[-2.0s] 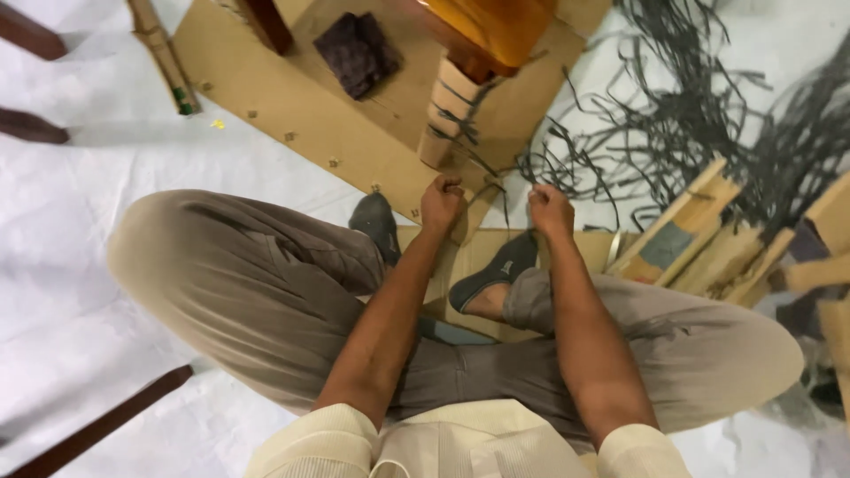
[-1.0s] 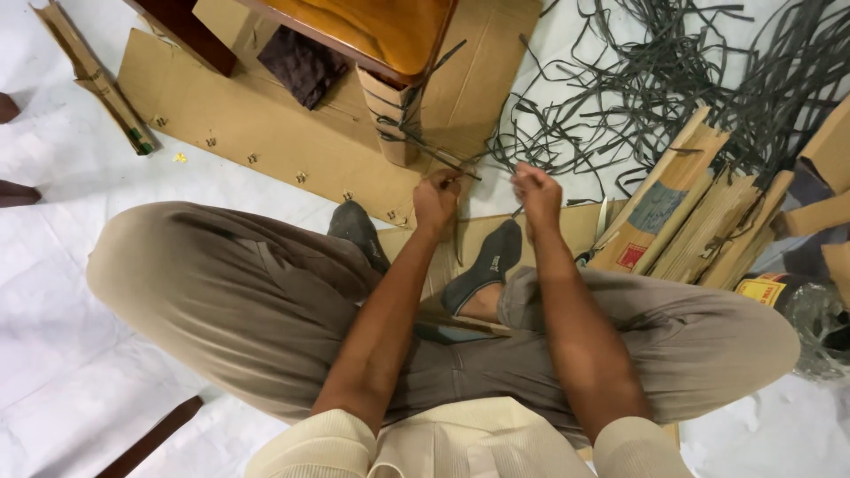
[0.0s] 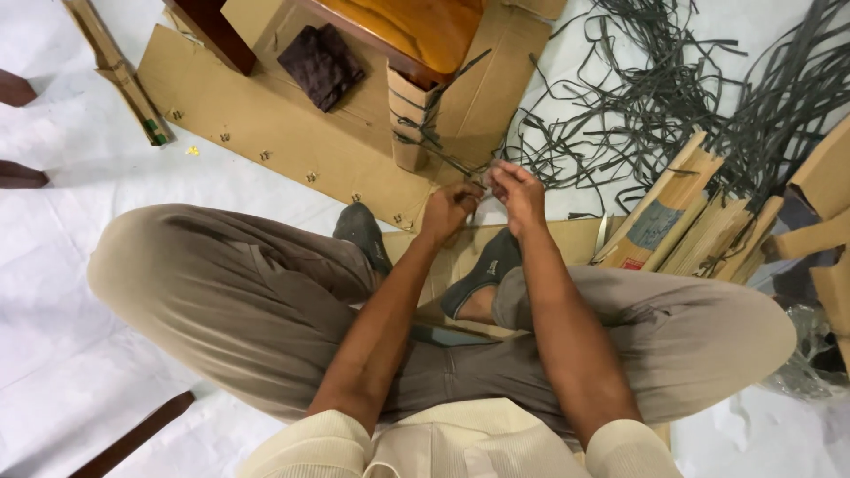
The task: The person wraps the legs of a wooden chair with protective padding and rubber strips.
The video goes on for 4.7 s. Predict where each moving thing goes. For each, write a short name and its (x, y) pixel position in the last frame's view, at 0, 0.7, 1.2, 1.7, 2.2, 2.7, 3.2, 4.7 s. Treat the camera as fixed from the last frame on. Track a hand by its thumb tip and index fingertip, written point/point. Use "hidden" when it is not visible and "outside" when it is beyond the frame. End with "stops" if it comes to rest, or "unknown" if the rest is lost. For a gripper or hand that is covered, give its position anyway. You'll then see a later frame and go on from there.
black rubber strip: (481, 194) (445, 229) (437, 217) (437, 221) (440, 219) (432, 215) (438, 183) (432, 160)
left hand: (473, 202)/(480, 197) (375, 139)/(378, 135) (392, 129)/(410, 130) (406, 127)/(421, 130) (409, 148)/(417, 142) (414, 147)/(420, 143) (401, 143)/(407, 135) (404, 159)/(407, 163)
right hand: (497, 171)/(494, 163) (481, 155)/(478, 136) (445, 151)/(444, 151) (458, 151)/(452, 155) (455, 149)/(447, 152) (453, 143)/(446, 148) (459, 149)/(456, 154) (444, 166)/(444, 166)

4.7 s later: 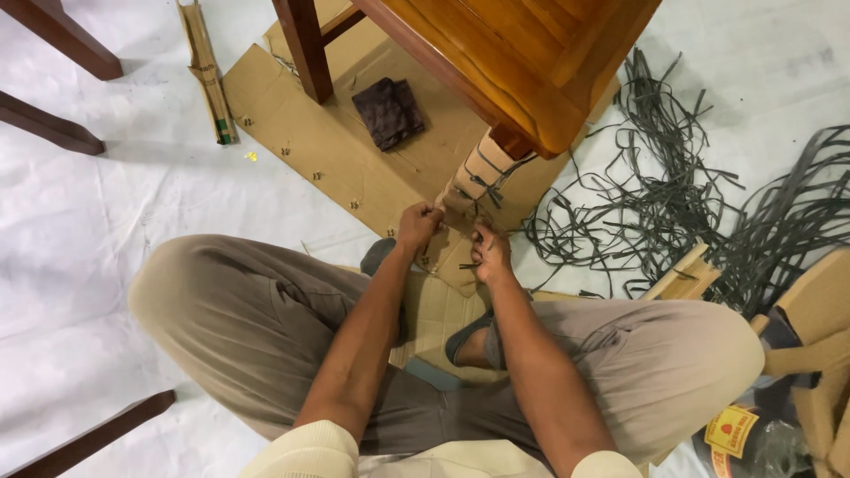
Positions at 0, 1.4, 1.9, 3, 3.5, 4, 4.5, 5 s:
left hand: (442, 209)/(443, 212) (460, 214)/(457, 221) (460, 213)/(461, 219) (454, 218)/(455, 219) (454, 219)/(448, 225) (453, 204)/(451, 217) stops
right hand: (478, 223)/(478, 223) (489, 222)/(481, 222) (465, 223)/(466, 219) (455, 215)/(458, 213) (465, 221)/(462, 208) (457, 216)/(459, 216) (462, 212)/(465, 215) (467, 211)/(465, 212)

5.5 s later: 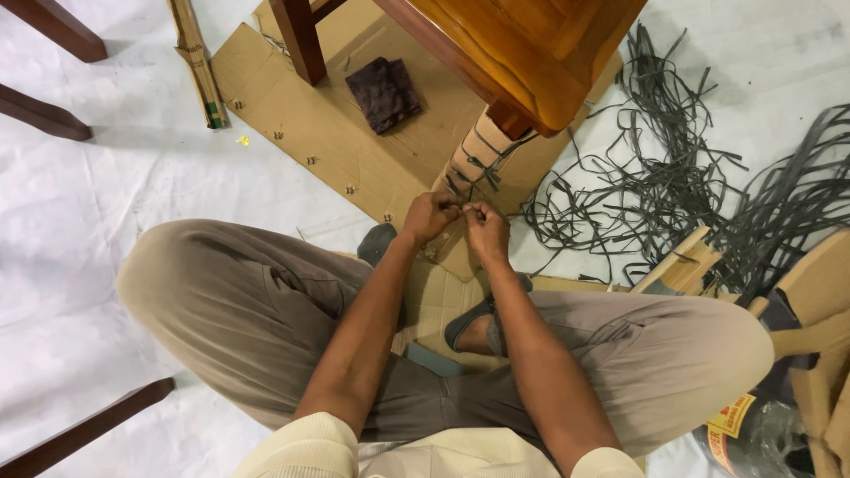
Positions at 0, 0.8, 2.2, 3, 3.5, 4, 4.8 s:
left hand: (459, 211)/(459, 201) (450, 198)/(438, 206) (447, 190)/(443, 189) (440, 186)/(436, 182) (442, 187)/(438, 183) (442, 194)/(441, 188) (453, 204)/(447, 205)
right hand: (466, 207)/(467, 208) (475, 202)/(478, 201) (476, 199)/(479, 199) (486, 205)/(485, 204) (467, 201)/(468, 197) (470, 202)/(466, 203) (459, 205)/(456, 194)

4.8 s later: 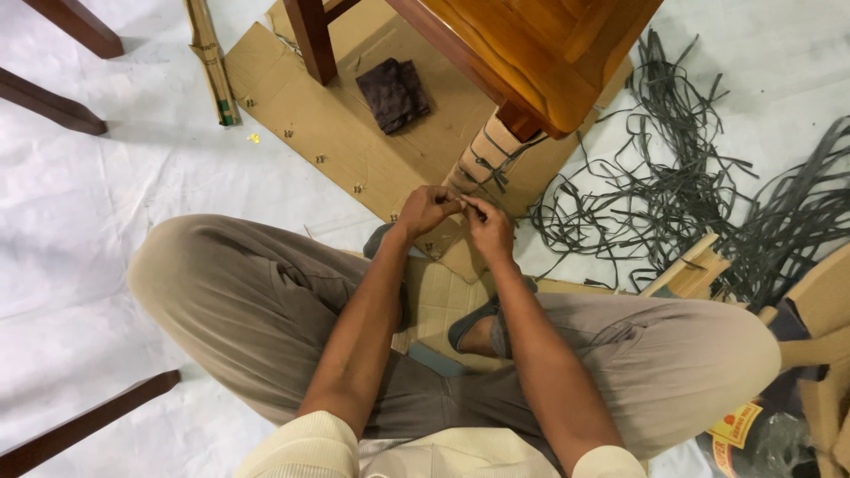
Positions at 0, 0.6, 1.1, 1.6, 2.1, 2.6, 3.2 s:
left hand: (461, 206)/(455, 207) (460, 195)/(455, 196) (458, 194)/(455, 194) (461, 193)/(455, 196) (460, 195)/(460, 203) (455, 191)/(463, 198) (451, 191)/(455, 199)

